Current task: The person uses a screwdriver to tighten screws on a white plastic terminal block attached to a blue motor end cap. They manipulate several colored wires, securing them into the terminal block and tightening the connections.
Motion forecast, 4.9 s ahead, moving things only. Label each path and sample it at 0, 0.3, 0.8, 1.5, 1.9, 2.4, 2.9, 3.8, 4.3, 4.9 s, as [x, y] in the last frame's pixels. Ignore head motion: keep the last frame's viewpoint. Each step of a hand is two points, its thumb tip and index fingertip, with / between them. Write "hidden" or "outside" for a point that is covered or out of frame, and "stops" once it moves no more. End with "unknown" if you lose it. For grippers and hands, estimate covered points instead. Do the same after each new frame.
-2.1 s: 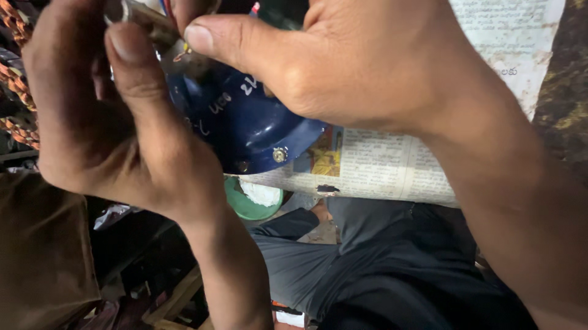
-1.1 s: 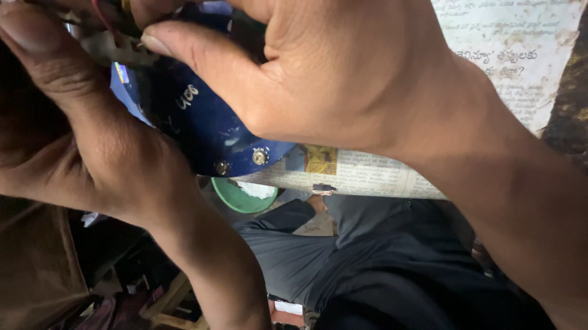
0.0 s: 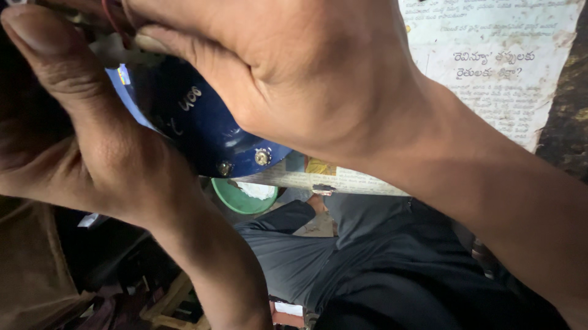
blue fan motor with white terminal block: [210, 78] [211, 74] [211, 70] [216, 68] [221, 67] [225, 62] [217, 63] [216, 71] [218, 68] [208, 65]
yellow and white wire pair: [128, 14] [140, 17] [157, 20] [163, 34] [167, 28] [184, 22] [183, 24] [185, 27] [211, 37] [221, 23]
left hand: [91, 32]/[63, 7] [90, 35]/[61, 10] [90, 34]/[61, 8] [90, 34]/[55, 7] [87, 30]/[52, 2] [85, 25]/outside [86, 34]/[50, 10] [89, 30]/[42, 1] [114, 17]/outside [132, 21]/outside
right hand: [192, 60]/[165, 39] [205, 56]/[176, 19] [217, 55]/[171, 25] [230, 54]/[198, 38] [245, 38]/[218, 33] [253, 36]/[231, 35] [254, 47]/[236, 30] [264, 41]/[248, 25] [273, 48]/[257, 39] [258, 27]/[241, 38]

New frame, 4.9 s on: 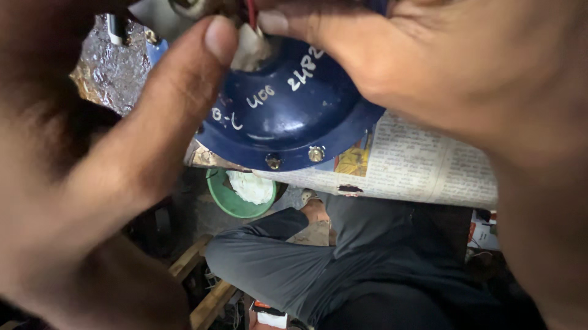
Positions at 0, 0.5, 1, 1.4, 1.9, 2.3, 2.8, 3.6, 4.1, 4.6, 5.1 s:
blue fan motor with white terminal block: [265, 60] [259, 68] [281, 73] [281, 67] [282, 57] [296, 17] [283, 31] [294, 35] [290, 35] [286, 39] [281, 40]
green-handled screwdriver: hidden hidden hidden hidden hidden outside [384, 83] [391, 58] [391, 50] [391, 51] [387, 42]
yellow and white wire pair: [260, 27] [255, 13] [278, 3] outside outside stops
left hand: [206, 10]/outside [210, 55]/[213, 31] [231, 77]/[222, 4] [257, 103]/outside [251, 89]/outside [287, 73]/outside [284, 64]/outside [285, 64]/outside [281, 64]/outside [283, 65]/outside [281, 60]/outside
right hand: [302, 34]/[279, 43] [296, 15]/[276, 31] [279, 21]/[291, 30] [275, 16]/[282, 25] [353, 44]/[346, 36] outside [377, 90]/[379, 67] [387, 55]/[387, 33] [377, 72]/[419, 20] [373, 78]/[419, 14] [371, 59]/[421, 32]

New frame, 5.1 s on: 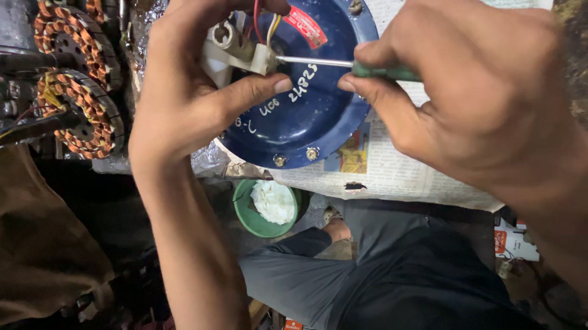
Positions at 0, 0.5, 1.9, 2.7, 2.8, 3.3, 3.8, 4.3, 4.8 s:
blue fan motor with white terminal block: [284, 73] [286, 71] [281, 75] [287, 79] [283, 75] [286, 80] [285, 83] stops
green-handled screwdriver: [358, 67] [347, 63] [359, 71] outside outside outside outside [348, 2] [353, 12]
yellow and white wire pair: [274, 27] [274, 27] [274, 27] [274, 27] [274, 27] [284, 30] [283, 33] [279, 10] [304, 22]
left hand: [285, 88]/[259, 9] [285, 85]/[264, 19] [284, 82]/[267, 7] [292, 72]/outside [289, 75]/outside [289, 76]/outside [280, 81]/outside [260, 94]/[189, 27] [249, 104]/[201, 39]
right hand: [349, 79]/[380, 58] [363, 78]/[363, 52] [362, 74]/[343, 50] [334, 0]/[340, 2] [281, 8]/[294, 26] [291, 9]/[298, 25] [286, 13]/[295, 27] [295, 16]/[296, 34] [317, 42]/[309, 52]

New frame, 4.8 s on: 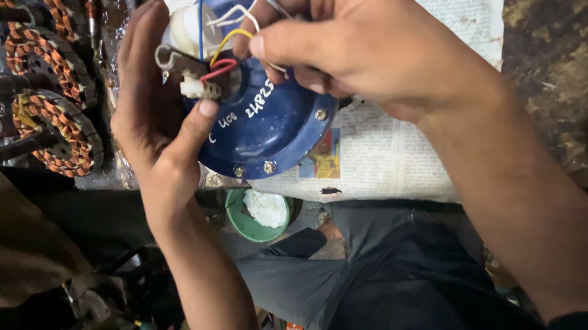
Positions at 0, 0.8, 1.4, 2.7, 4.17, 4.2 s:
blue fan motor with white terminal block: [252, 90] [255, 49] stops
green-handled screwdriver: [296, 18] [371, 53] [400, 55] [380, 44] [395, 25] [392, 22]
yellow and white wire pair: [246, 34] [270, 11] [259, 25] [273, 45] outside outside
left hand: [213, 115]/[159, 56] [271, 34]/outside [277, 55]/[278, 43] [306, 42]/[299, 23] [242, 69]/[203, 42] [224, 69]/[165, 34]
right hand: [264, 50]/[260, 60] [308, 51]/outside [321, 45]/[328, 3] [321, 41]/[331, 28] [363, 34]/[342, 22] [371, 35]/[353, 2]

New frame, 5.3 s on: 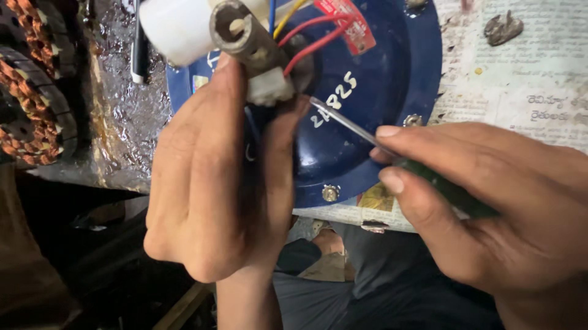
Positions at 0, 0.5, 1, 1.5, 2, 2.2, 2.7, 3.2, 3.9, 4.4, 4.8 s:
blue fan motor with white terminal block: [303, 73] [305, 79] [281, 101] [272, 137] [273, 147] [263, 152] [250, 166] [258, 165] [263, 162] [284, 125] [291, 106]
green-handled screwdriver: [409, 165] [391, 144] [371, 129] [402, 165] [411, 154] [394, 212] [405, 167] [389, 217] [394, 177] outside [463, 102]
yellow and white wire pair: [292, 11] [292, 11] [292, 11] [292, 11] [292, 11] [292, 11] [292, 11] [292, 11] [292, 11] [292, 11] [324, 46]
left hand: [275, 92]/[217, 67] [282, 76]/[233, 63] [270, 80]/[220, 60] [263, 125]/[181, 110] [280, 117]/[156, 12] [274, 124]/[145, 18] [267, 133]/[128, 38] [265, 135]/[156, 37] [253, 130]/[136, 23] [248, 106]/outside [249, 107]/outside
right hand: [396, 158]/[392, 119] [400, 148]/[395, 108] [376, 169]/[382, 127] [382, 156]/[401, 127] [396, 148]/[410, 124] [402, 210]/[370, 207] [389, 159]/[387, 139] [363, 221]/[350, 193] [391, 184]/[388, 178] [404, 35]/outside [353, 84]/[337, 85]

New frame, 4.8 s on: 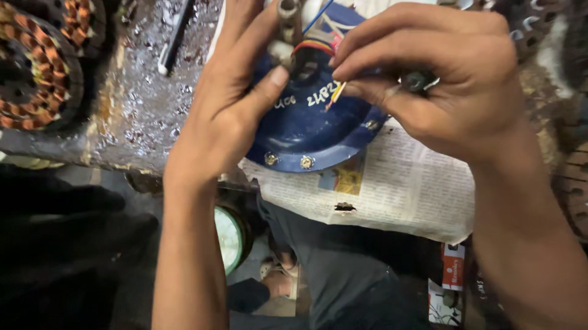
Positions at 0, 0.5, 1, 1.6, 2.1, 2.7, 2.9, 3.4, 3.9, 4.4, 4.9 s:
blue fan motor with white terminal block: [312, 84] [299, 93] [281, 105] [287, 104] [289, 101] [299, 96] [297, 97] [299, 96] [299, 98] [321, 94] [315, 97]
green-handled screwdriver: [412, 83] [373, 103] [318, 119] [327, 117] [331, 114] [346, 126] stops
yellow and white wire pair: [334, 57] [298, 70] [252, 85] [263, 84] [268, 81] [292, 61] [293, 61] [290, 59] [294, 61] stops
left hand: [286, 79]/[284, 8] [254, 87]/[257, 50] [244, 79]/[236, 58] [243, 92]/[242, 69] [247, 93]/[243, 59] [258, 97]/[251, 54] [258, 99]/[252, 64] [260, 99]/[260, 69] [261, 99]/[254, 52] [296, 86]/[266, 45] [279, 80]/[252, 79]
right hand: [354, 74]/[349, 67] [354, 78]/[357, 70] [322, 79]/[325, 72] [326, 79]/[327, 72] [334, 91]/[335, 83] [343, 94]/[341, 79] [346, 93]/[341, 76] [345, 90]/[337, 73] [345, 90]/[341, 77] [347, 86]/[341, 64] [348, 87]/[343, 69]

